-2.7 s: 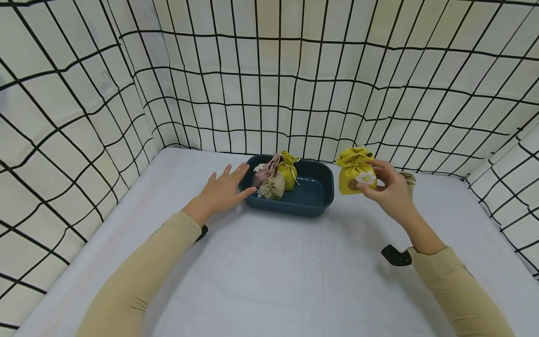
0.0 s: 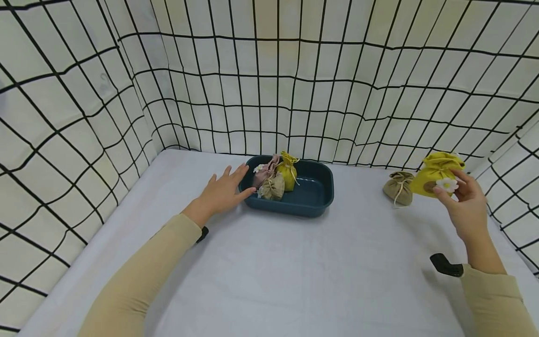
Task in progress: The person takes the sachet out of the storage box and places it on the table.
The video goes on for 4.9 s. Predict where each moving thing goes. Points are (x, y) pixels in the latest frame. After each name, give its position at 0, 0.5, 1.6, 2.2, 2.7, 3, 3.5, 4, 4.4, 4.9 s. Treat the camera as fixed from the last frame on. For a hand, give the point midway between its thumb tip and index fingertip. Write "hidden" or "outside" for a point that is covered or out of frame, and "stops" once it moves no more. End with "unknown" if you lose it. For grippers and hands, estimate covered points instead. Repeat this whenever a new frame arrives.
yellow sachet with white flower: (436, 177) (447, 177) (445, 185) (439, 191) stops
right hand: (430, 177) (441, 178) (437, 185) (426, 190) (431, 188) (430, 188) (428, 190) (431, 190) stops

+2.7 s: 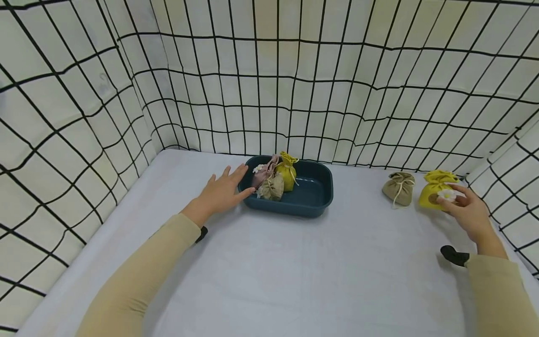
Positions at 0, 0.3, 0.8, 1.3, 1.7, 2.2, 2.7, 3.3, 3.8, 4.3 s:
right hand: (430, 189) (429, 189) (427, 190) (430, 190) (433, 190) (433, 192) (436, 193) (451, 177) (447, 168) (423, 162)

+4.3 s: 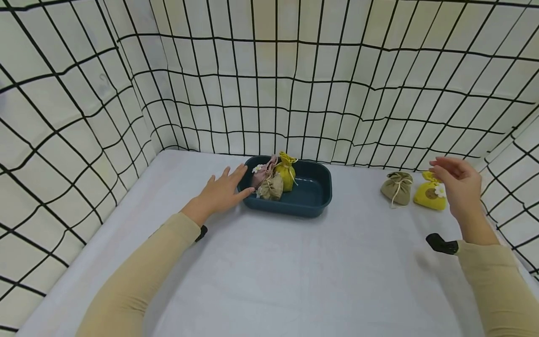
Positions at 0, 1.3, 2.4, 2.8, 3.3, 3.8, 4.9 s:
right hand: (421, 162) (345, 181) (296, 181) (286, 182) (273, 185) (267, 185) (260, 184)

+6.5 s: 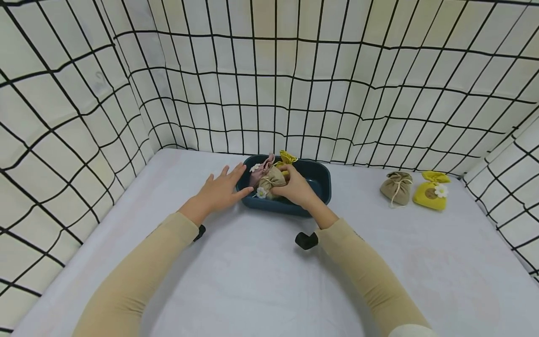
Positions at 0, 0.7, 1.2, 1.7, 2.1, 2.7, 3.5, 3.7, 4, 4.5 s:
beige sachet with white flower: (272, 183) (282, 181) (287, 179) (293, 178) (300, 177) (310, 179) (332, 176) (338, 177) (342, 177) (352, 175)
right hand: (264, 179) (274, 173) (280, 171) (286, 170) (293, 169) (303, 171) (329, 168) (333, 167) (338, 168) (346, 167)

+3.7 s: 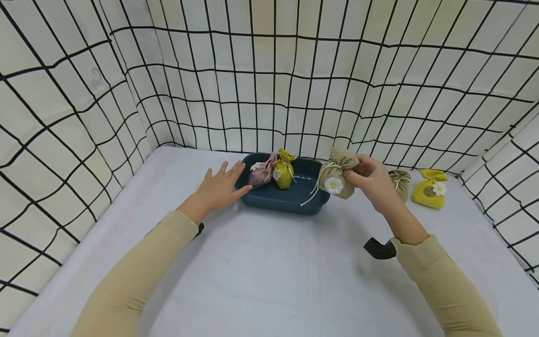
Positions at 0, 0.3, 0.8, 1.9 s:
beige sachet with white flower: (337, 175) (341, 176) (351, 174) (386, 174)
right hand: (332, 166) (337, 166) (346, 166) (383, 165)

